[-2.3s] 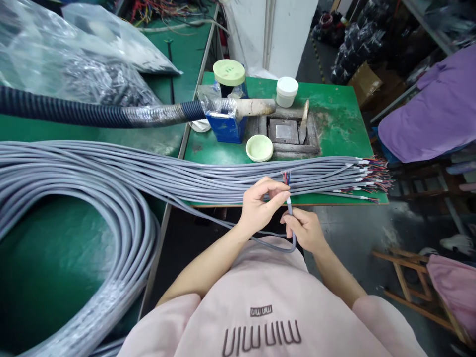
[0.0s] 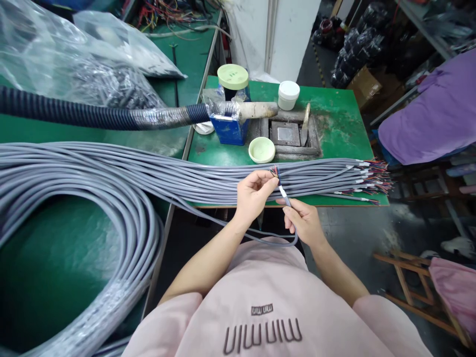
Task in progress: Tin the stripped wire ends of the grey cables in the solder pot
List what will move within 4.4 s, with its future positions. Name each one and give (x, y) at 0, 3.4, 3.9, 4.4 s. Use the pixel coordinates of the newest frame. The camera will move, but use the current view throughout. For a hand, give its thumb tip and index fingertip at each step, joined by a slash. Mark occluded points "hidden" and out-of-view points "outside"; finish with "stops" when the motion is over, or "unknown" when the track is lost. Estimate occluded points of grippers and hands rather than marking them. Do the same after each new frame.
grey cable with stripped wire ends: (295, 238) (317, 168) (317, 167) (315, 162)
right hand: (285, 208)/(276, 201) (291, 126)/(294, 128) (290, 127)/(295, 130) (295, 125)/(301, 135)

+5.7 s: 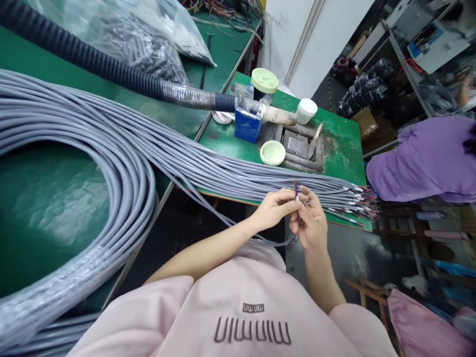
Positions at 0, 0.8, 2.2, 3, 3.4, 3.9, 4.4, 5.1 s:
grey cable with stripped wire ends: (293, 236) (290, 243) (286, 226) (290, 234) (289, 232) (296, 226) (348, 155) (316, 151)
left hand: (300, 203)/(305, 197) (311, 222)/(307, 225) (288, 191)/(292, 194) (297, 206)/(298, 208) (293, 203)/(296, 204) (287, 184)/(291, 181) (305, 291)/(314, 279) (292, 207)/(300, 204)
right hand: (300, 205)/(302, 189) (329, 187)/(328, 194) (305, 201)/(304, 197) (296, 183)/(297, 185) (295, 181)/(297, 185) (288, 206)/(286, 197) (322, 137)/(315, 135) (286, 134)/(283, 138)

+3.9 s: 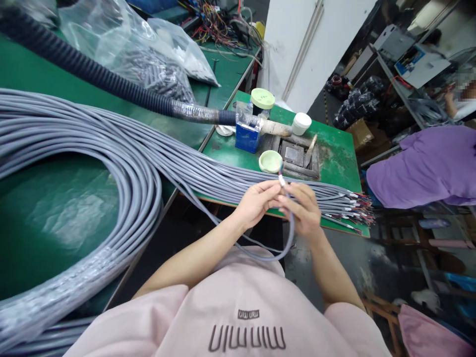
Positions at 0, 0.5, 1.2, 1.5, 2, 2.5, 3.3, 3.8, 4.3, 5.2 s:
grey cable with stripped wire ends: (292, 228) (325, 158) (292, 154) (289, 153) (323, 136) (320, 140) (304, 231) (302, 253) (296, 235) (286, 242)
left hand: (282, 188)/(287, 186) (300, 289)/(309, 278) (289, 212)/(297, 209) (289, 211)/(297, 208) (290, 213)/(297, 209) (289, 213)/(296, 209) (290, 204)/(298, 199) (289, 210)/(295, 212) (291, 208)/(289, 215) (296, 206)/(284, 215)
right hand: (284, 209)/(282, 200) (314, 146)/(308, 144) (282, 144)/(279, 147) (279, 144)/(276, 148) (314, 130)/(310, 135) (309, 135)/(307, 138) (302, 222)/(293, 217) (299, 240)/(289, 236) (303, 233)/(296, 221) (288, 225)/(282, 229)

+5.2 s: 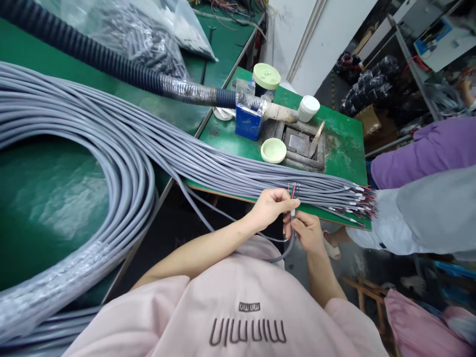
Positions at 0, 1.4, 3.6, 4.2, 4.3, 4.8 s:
grey cable with stripped wire ends: (291, 243) (307, 256) (288, 244) stops
left hand: (301, 202)/(287, 210) (295, 205)/(295, 203) (337, 229)/(325, 232) (309, 210)/(305, 209) (309, 211)/(307, 209) (309, 201)/(310, 197)
right hand: (291, 220)/(284, 223) (320, 246)/(315, 250) unknown

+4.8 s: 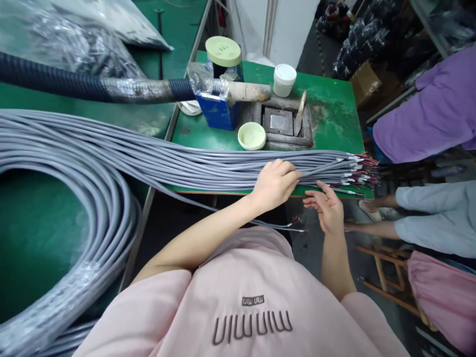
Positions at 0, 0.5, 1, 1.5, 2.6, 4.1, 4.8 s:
grey cable with stripped wire ends: (311, 174) (302, 176) (318, 203) (293, 228) (292, 225) (285, 204) (285, 165)
left hand: (297, 181)/(299, 176) (281, 198)/(278, 188) (291, 212)/(286, 208) (288, 185)/(283, 185) (288, 174)/(287, 174) (288, 181)/(284, 182) (266, 172)/(268, 171)
right hand: (316, 195)/(317, 182) (304, 202)/(298, 197) (345, 193)/(335, 185) (294, 208)/(285, 205) (293, 205)/(284, 204) (292, 184)/(291, 181) (256, 129)/(260, 134)

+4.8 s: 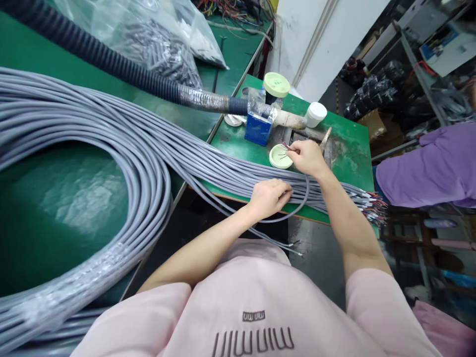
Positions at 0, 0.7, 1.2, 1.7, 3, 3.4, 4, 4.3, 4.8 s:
grey cable with stripped wire ends: (307, 189) (320, 181) (323, 174) (320, 176) (311, 238) (311, 249) (305, 249) (303, 257) (302, 260)
left hand: (291, 193)/(291, 192) (289, 190)/(288, 192) (289, 187)/(287, 190) (289, 187)/(287, 190) (305, 209)/(302, 204) (301, 213)/(298, 209) (305, 219)/(302, 218) (298, 229)/(296, 225) (300, 235)/(297, 239)
right hand: (289, 153)/(290, 158) (303, 145)/(303, 149) (314, 146)/(314, 148) (312, 147)/(312, 148) (311, 206)/(307, 210) (316, 226)/(302, 216) (307, 228)/(305, 207) (310, 225)/(307, 224) (319, 224)/(312, 225)

